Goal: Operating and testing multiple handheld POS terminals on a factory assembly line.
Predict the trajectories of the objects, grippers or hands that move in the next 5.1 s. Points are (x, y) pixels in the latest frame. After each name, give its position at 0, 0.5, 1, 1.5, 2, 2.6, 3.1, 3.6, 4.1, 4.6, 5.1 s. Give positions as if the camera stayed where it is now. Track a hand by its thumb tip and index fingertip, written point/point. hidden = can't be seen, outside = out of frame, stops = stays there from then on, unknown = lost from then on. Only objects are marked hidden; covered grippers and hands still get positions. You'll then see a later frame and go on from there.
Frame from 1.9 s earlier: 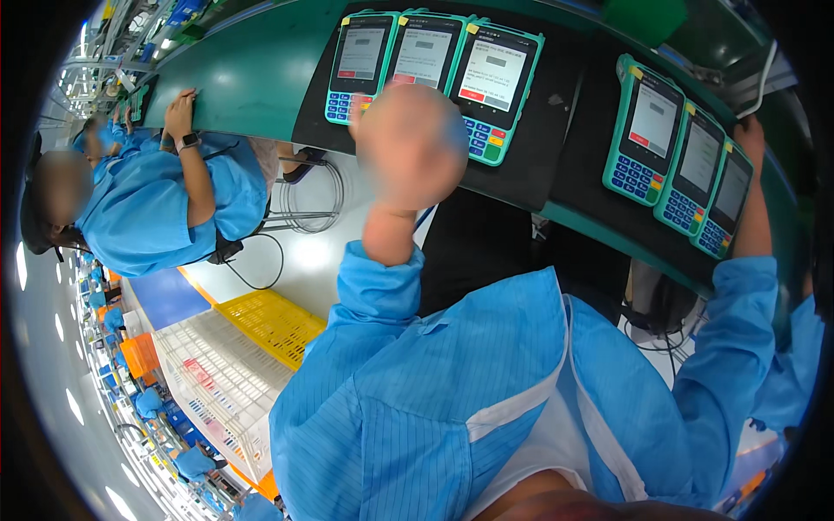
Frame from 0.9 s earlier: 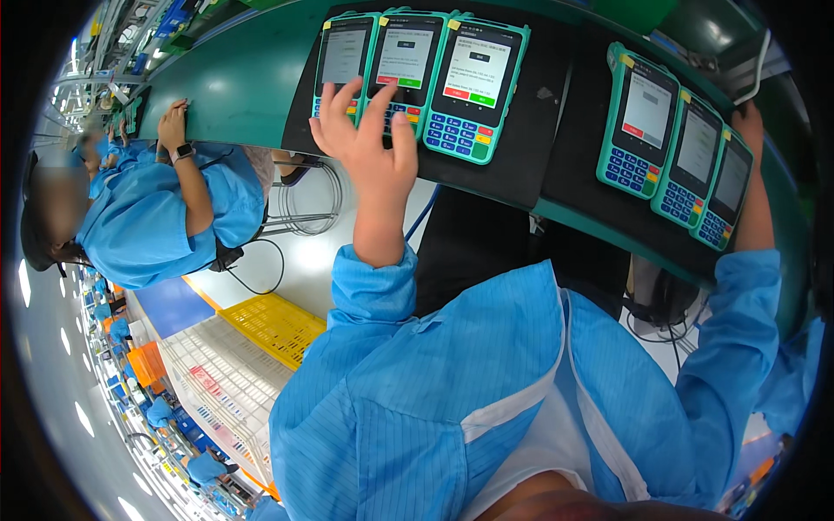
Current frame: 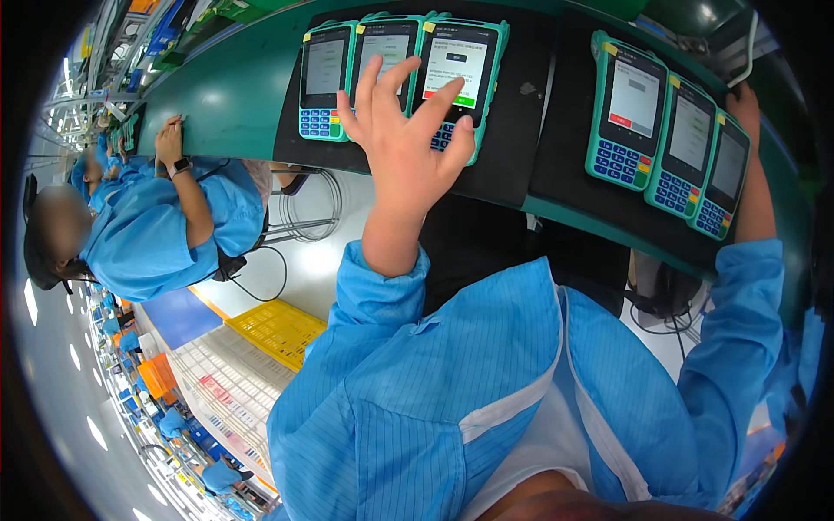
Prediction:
left hand: (463, 124)/(462, 93) (463, 96)/(455, 63) (404, 83)/(391, 56) (348, 76)/(333, 56) (505, 115)/(502, 71) (605, 169)/(612, 113) (600, 165)/(608, 113) (604, 165)/(611, 109) (612, 165)/(610, 100) (614, 173)/(611, 98) (614, 173)/(608, 97)

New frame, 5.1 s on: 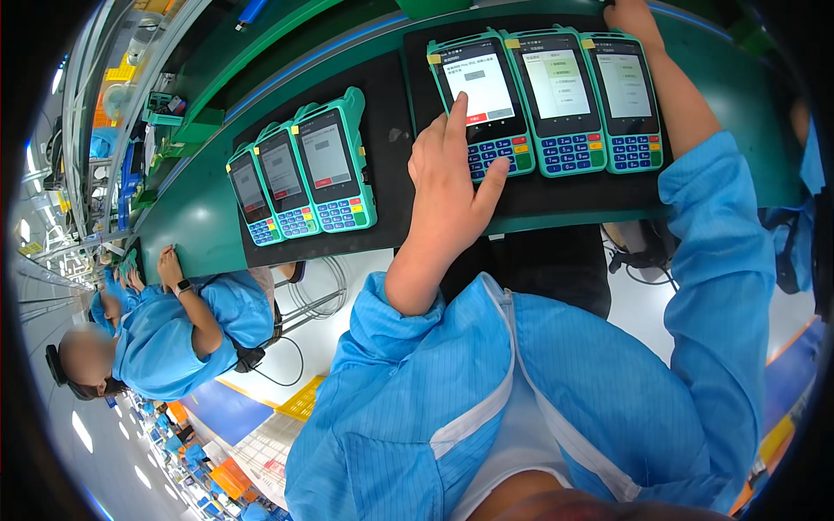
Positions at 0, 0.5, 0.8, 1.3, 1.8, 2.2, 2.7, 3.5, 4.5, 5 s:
left hand: (503, 165)/(459, 100) (502, 136)/(457, 76) unknown

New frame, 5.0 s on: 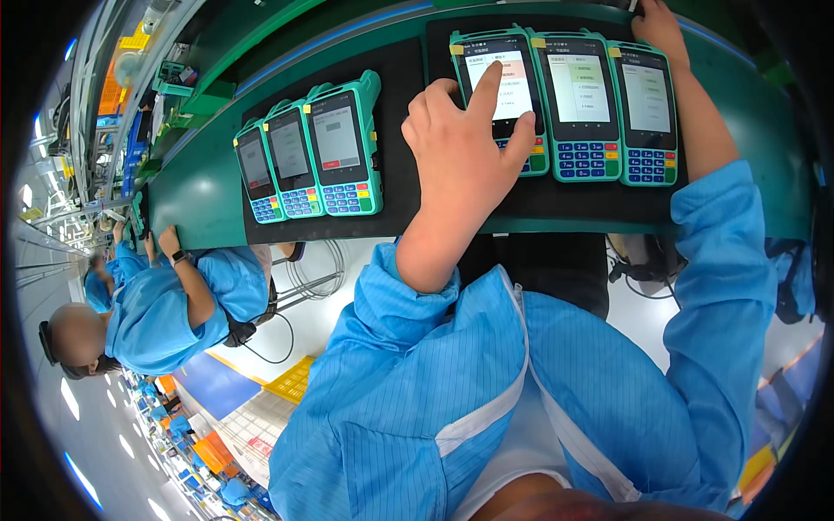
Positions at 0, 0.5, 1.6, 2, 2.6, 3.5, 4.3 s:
left hand: (519, 119)/(494, 71) (385, 160)/(373, 135) (234, 179)/(244, 182) (242, 175)/(246, 180) (320, 138)/(324, 153) (316, 144)/(308, 146) (343, 216)/(335, 213)
right hand: (649, 21)/(646, 9) (645, 16)/outside (661, 15)/(654, 3) (691, 48)/(684, 15) (574, 6)/outside (756, 108)/(766, 123) (731, 48)/(728, 39)

